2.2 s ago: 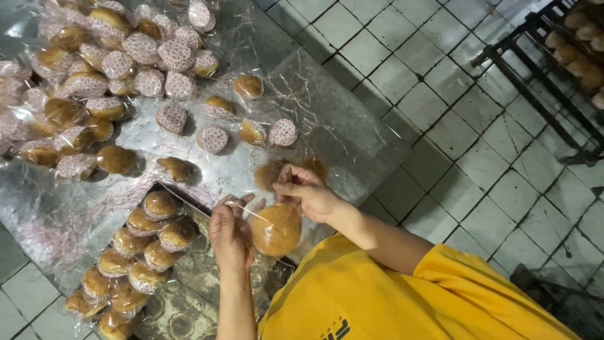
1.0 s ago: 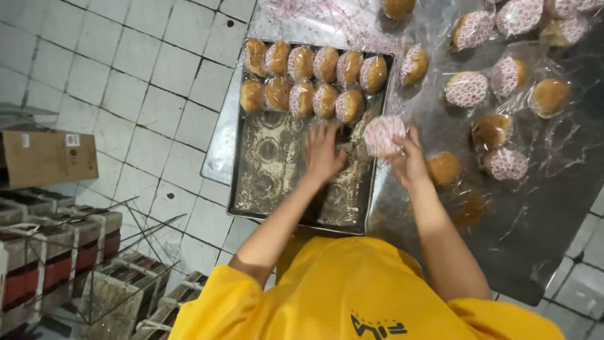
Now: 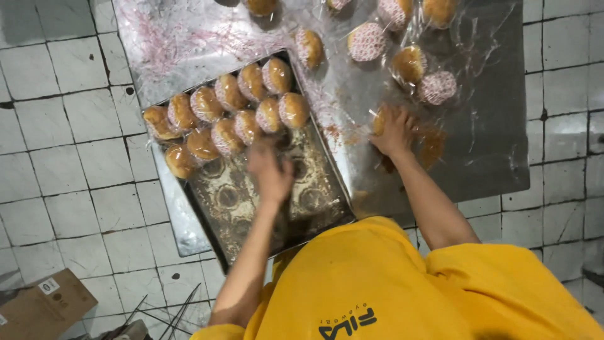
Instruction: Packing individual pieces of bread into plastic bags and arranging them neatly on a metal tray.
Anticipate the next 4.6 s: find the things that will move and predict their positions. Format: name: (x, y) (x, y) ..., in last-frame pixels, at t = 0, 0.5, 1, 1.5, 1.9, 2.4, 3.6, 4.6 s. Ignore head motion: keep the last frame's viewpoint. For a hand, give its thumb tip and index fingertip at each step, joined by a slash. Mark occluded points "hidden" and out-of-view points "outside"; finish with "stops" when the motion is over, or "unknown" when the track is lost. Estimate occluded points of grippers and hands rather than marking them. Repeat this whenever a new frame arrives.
bagged bun with pink patterned liner: (385, 122) (376, 143) (419, 155) (455, 180) (472, 190) (402, 150) (311, 189) (199, 188)
left hand: (288, 160)/(273, 138) (389, 152)/(365, 138) (449, 171)/(424, 130) (486, 194)/(466, 131) (493, 204)/(475, 130) (432, 153)/(401, 129) (291, 200)/(279, 196) (210, 188)/(183, 192)
right hand: (369, 134)/(385, 103) (403, 158)/(398, 126) (456, 154)/(444, 136) (465, 136)/(468, 127) (509, 101)/(513, 98) (431, 169)/(427, 136) (321, 193)/(322, 186) (311, 56)/(323, 42)

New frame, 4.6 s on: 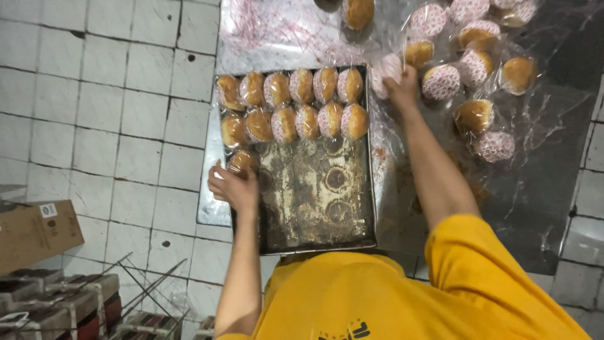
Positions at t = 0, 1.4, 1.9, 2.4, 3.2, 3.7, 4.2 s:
bagged bun with pink patterned liner: (387, 75) (515, 255) (509, 266) (431, 215) (464, 239) (446, 209) (312, 173)
left hand: (253, 166)/(228, 161) (520, 266)/(509, 189) (523, 285)/(509, 198) (435, 235)/(416, 194) (461, 196)/(460, 191) (413, 187)/(410, 183) (280, 184)/(263, 161)
right hand: (385, 77)/(399, 68) (578, 149)/(577, 150) (518, 176)/(519, 183) (527, 187)/(537, 176) (481, 239)/(466, 196) (476, 184)/(487, 184) (312, 174)/(313, 157)

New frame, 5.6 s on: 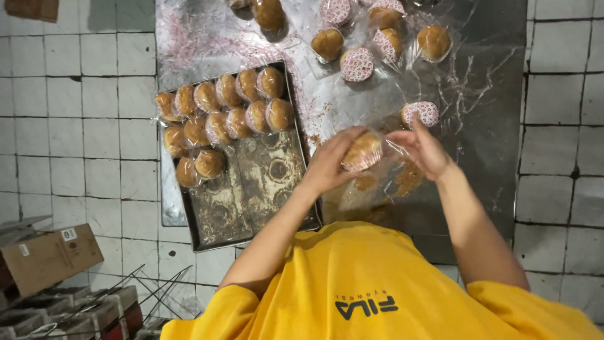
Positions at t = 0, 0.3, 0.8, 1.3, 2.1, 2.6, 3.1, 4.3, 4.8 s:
bagged bun with pink patterned liner: (362, 152) (338, 164) (333, 194) (300, 182) (278, 187) (245, 176) (223, 156) (229, 162) (229, 162)
bagged bun with pink patterned liner: (420, 114) (420, 114) (420, 114) (420, 114) (420, 114) (420, 114) (420, 114) (342, 172) (325, 205)
left hand: (360, 176)/(366, 131) (340, 164)/(334, 137) (320, 210)/(304, 147) (284, 190)/(264, 146) (219, 165)/(230, 160) (217, 186)/(202, 173) (215, 192)/(204, 165) (341, 179)/(330, 142) (311, 225)/(289, 156)
right hand: (401, 108)/(373, 132) (351, 174)/(352, 159) (319, 149)/(324, 147) (371, 158)/(384, 150) (275, 145)/(285, 147) (231, 174)/(239, 164) (207, 167)/(222, 146) (356, 170)/(360, 160) (299, 155)/(305, 156)

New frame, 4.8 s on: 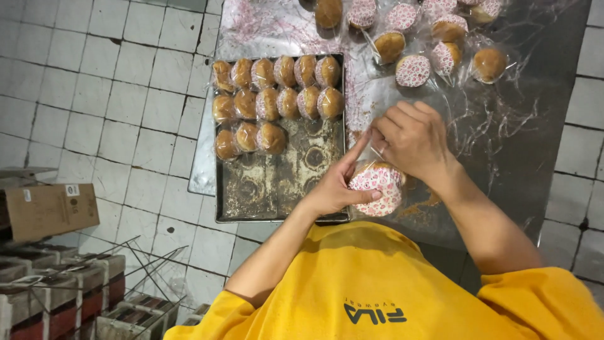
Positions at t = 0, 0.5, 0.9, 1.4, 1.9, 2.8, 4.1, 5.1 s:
bagged bun with pink patterned liner: (377, 188) (340, 175) (398, 161) (412, 184) (388, 154) (341, 208) (291, 139) (291, 139)
bagged bun with pink patterned liner: (412, 71) (412, 71) (412, 71) (412, 71) (412, 71) (379, 168) (350, 172) (357, 192)
left hand: (376, 196)/(364, 127) (339, 166)/(335, 141) (404, 166)/(380, 123) (404, 132)/(405, 135) (371, 152)/(374, 152) (325, 200)/(335, 183) (356, 177)/(347, 142) (362, 187)/(350, 155)
right hand: (375, 128)/(382, 129) (426, 176)/(435, 151) (399, 173)/(404, 154) (446, 140)/(454, 145) (398, 156)/(402, 148) (379, 151)/(379, 154) (359, 186)/(369, 163) (421, 146)/(414, 145)

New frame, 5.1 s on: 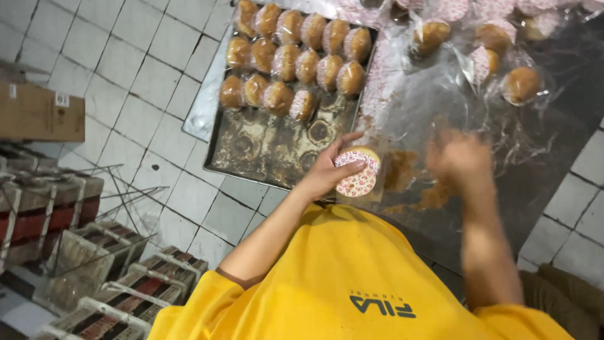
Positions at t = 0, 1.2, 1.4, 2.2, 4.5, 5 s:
bagged bun with pink patterned liner: (357, 172) (338, 145) (335, 136) (321, 97) stops
bagged bun with pink patterned liner: (429, 36) (429, 36) (429, 36) (430, 31) (304, 162) (342, 135)
left hand: (364, 168)/(361, 134) (321, 137)/(312, 140) (316, 136)/(311, 132) (320, 145)/(325, 123) (291, 154)/(312, 118) (328, 144)/(315, 96)
right hand: (433, 144)/(427, 142) (351, 148)/(359, 149) (343, 135)/(338, 132) (397, 36)/(411, 27) (463, 138)/(450, 139) (331, 142)/(349, 112)

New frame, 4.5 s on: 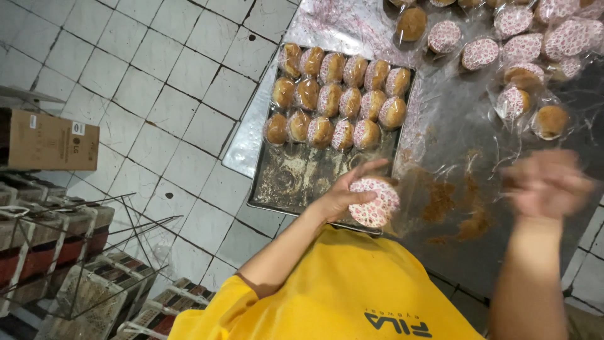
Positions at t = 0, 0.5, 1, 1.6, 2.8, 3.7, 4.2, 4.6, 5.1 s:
bagged bun with pink patterned liner: (374, 201) (417, 177) (408, 215) (398, 202) (384, 142) stops
bagged bun with pink patterned liner: (512, 103) (512, 103) (512, 103) (512, 103) (512, 103) (457, 174) (389, 185) (358, 191) (360, 209)
left hand: (373, 197)/(385, 160) (421, 191)/(389, 140) (396, 174)/(393, 168) (388, 158)/(382, 157) (379, 187)/(369, 169) (486, 190)/(455, 150) (397, 209)/(369, 167) (354, 206)/(360, 157) (355, 236)/(364, 157)
right hand: (544, 182)/(531, 182) (408, 184)/(419, 154) (446, 188)/(452, 191) (432, 168)/(439, 171) (421, 128)/(432, 121) (493, 191)/(508, 168) (401, 212)/(417, 175) (380, 201)/(387, 180) (373, 155)/(376, 158)

